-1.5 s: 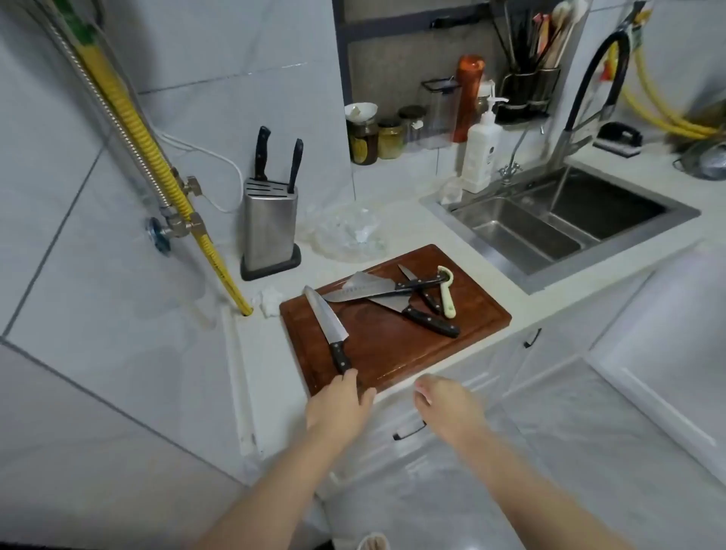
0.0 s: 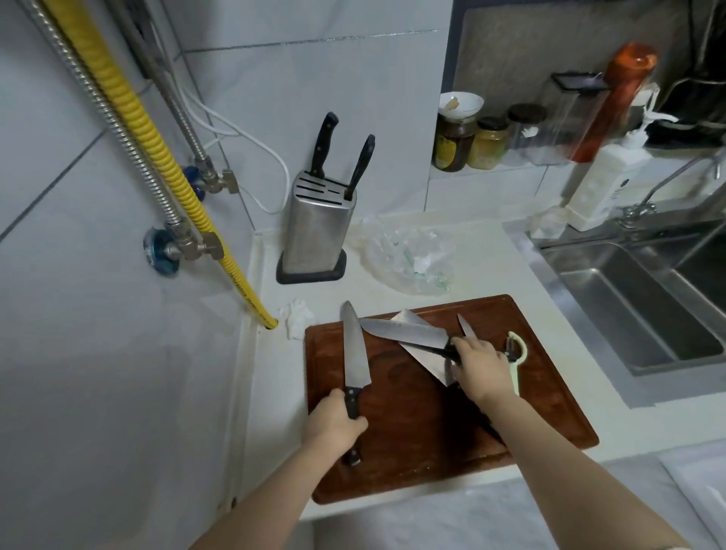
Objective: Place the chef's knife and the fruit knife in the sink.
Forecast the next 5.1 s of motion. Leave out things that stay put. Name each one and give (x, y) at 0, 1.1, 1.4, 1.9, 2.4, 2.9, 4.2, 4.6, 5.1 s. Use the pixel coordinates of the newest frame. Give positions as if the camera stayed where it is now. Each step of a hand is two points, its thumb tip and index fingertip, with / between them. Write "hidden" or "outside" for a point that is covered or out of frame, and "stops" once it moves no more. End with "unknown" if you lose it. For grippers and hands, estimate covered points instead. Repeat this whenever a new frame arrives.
pointed chef's knife with black handle: (355, 380) (387, 370) (459, 406) (630, 527) outside outside outside outside outside
santoku knife with dimpled blade: (431, 339) (454, 386) (521, 439) outside outside outside outside outside outside
left hand: (365, 414)/(350, 401) (387, 396)/(385, 394) (448, 416)/(445, 440) (599, 523)/(585, 549) outside outside outside outside outside
right hand: (453, 358)/(452, 338) (467, 400)/(459, 409) (526, 453)/(514, 472) outside outside outside outside outside outside

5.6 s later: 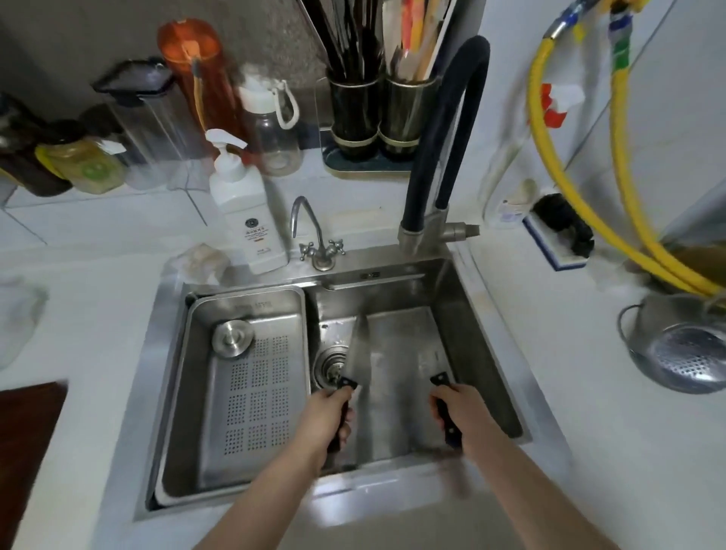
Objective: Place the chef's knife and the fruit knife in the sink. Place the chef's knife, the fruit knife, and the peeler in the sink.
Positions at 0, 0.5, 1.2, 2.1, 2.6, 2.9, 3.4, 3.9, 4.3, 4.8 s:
pointed chef's knife with black handle: (353, 372) (374, 355) (386, 379) (367, 405) stops
santoku knife with dimpled blade: (438, 373) (428, 352) (392, 377) stops
left hand: (347, 389)/(352, 404) (372, 366)/(378, 374) (390, 408)/(388, 404) (367, 399)/(370, 405) (156, 522)/(155, 533) outside outside outside outside outside
right hand: (432, 392)/(432, 404) (434, 362)/(429, 374) (416, 397)/(415, 390) (381, 387)/(376, 381) (213, 475)/(212, 476) outside outside outside outside outside

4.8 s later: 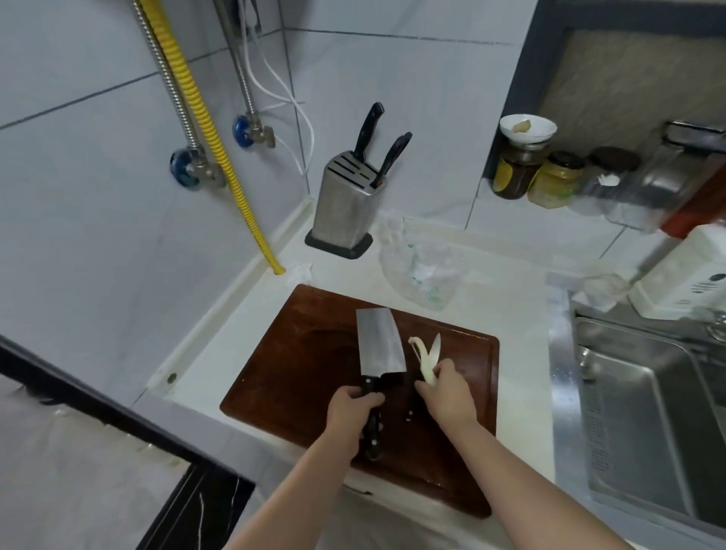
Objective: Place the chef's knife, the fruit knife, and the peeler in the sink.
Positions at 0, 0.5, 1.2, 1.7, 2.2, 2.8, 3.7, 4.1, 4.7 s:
broad cleaver with black handle: (378, 363) (381, 359) (595, 416) outside outside outside outside stops
small paring knife with black handle: (431, 361) (434, 388) (710, 465) outside outside outside outside outside outside
pale green peeler: (425, 365) (444, 387) outside outside outside outside outside outside outside
left hand: (383, 397)/(368, 392) (376, 380)/(375, 378) (607, 446)/(607, 468) outside outside outside outside outside outside
right hand: (418, 382)/(432, 375) (436, 393)/(434, 404) (709, 483)/(713, 491) outside outside outside outside outside outside

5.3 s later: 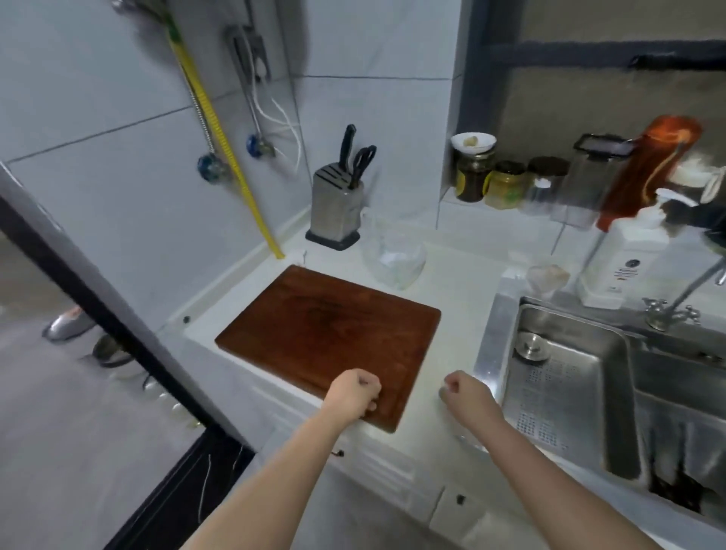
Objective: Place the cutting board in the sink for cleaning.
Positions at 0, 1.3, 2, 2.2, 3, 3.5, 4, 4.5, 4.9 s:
brown wooden cutting board: (335, 340) (334, 339) (335, 343) (337, 333) (472, 394) (563, 424) (620, 418) (676, 417) (671, 420)
left hand: (374, 385)/(380, 386) (277, 302)/(255, 290) (284, 298)/(262, 309) (282, 281)/(263, 296) (394, 324)/(377, 337) (475, 340)/(450, 349) (532, 333)/(507, 344) (610, 337)/(593, 352) (646, 338)/(619, 350)
right hand: (444, 387)/(445, 381) (375, 337)/(422, 327) (380, 334)/(417, 359) (397, 326)/(419, 352) (604, 435)/(611, 449) outside outside outside outside

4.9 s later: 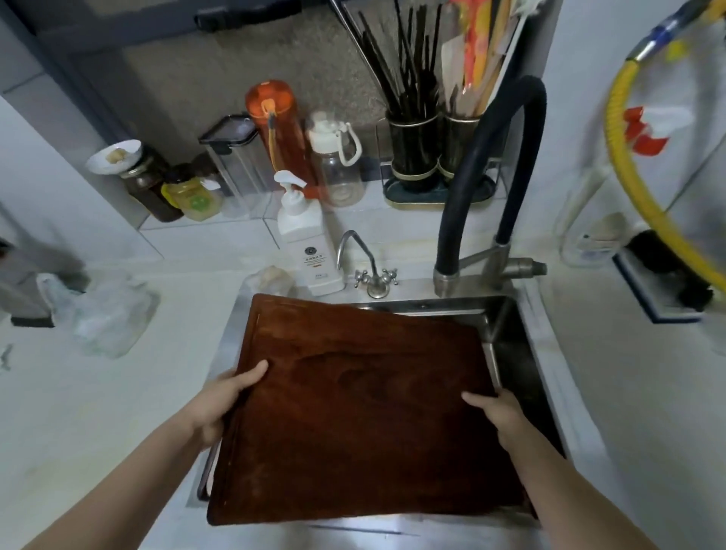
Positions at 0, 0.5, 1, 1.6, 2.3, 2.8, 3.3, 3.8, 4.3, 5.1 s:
brown wooden cutting board: (363, 411) (360, 412) (375, 408) (385, 408) (390, 403) (391, 403) (389, 401) (374, 405) (368, 405) (425, 379)
left hand: (272, 363)/(278, 373) (291, 361)/(293, 370) (313, 362)/(314, 369) (316, 367)/(317, 370) (327, 362)/(321, 367) (327, 362)/(320, 368) (326, 363)/(319, 366) (324, 362)/(311, 362) (328, 354)/(322, 345) (406, 310)/(394, 291)
right hand: (456, 395)/(471, 390) (442, 401)/(461, 391) (446, 398)/(468, 394) (523, 290)/(536, 288) (546, 270)/(538, 271) (548, 269)/(542, 268) (541, 273)/(536, 272) (440, 366)/(457, 367) (412, 366)/(423, 350) (447, 305)/(452, 307)

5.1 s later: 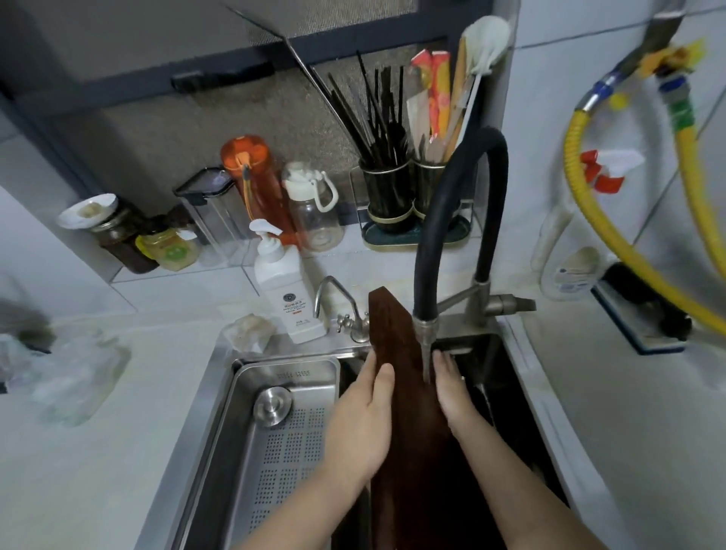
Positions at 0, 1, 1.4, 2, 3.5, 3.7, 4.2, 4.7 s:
brown wooden cutting board: (414, 431) (411, 439) (417, 439) (430, 433) (353, 457) (341, 453) (379, 453) (407, 455)
left hand: (387, 359)/(375, 337) (386, 356)/(376, 339) (401, 347)/(398, 339) (440, 380)/(436, 367) (323, 437)/(320, 422) (316, 442)/(310, 420) (344, 411)/(343, 402) (383, 374)/(399, 390)
right hand: (433, 347)/(438, 348) (407, 374)/(408, 344) (402, 339)/(405, 329) (448, 388)/(447, 364) (416, 398)/(427, 396) (400, 388)/(411, 383) (454, 433)/(457, 442) (406, 385)/(412, 369)

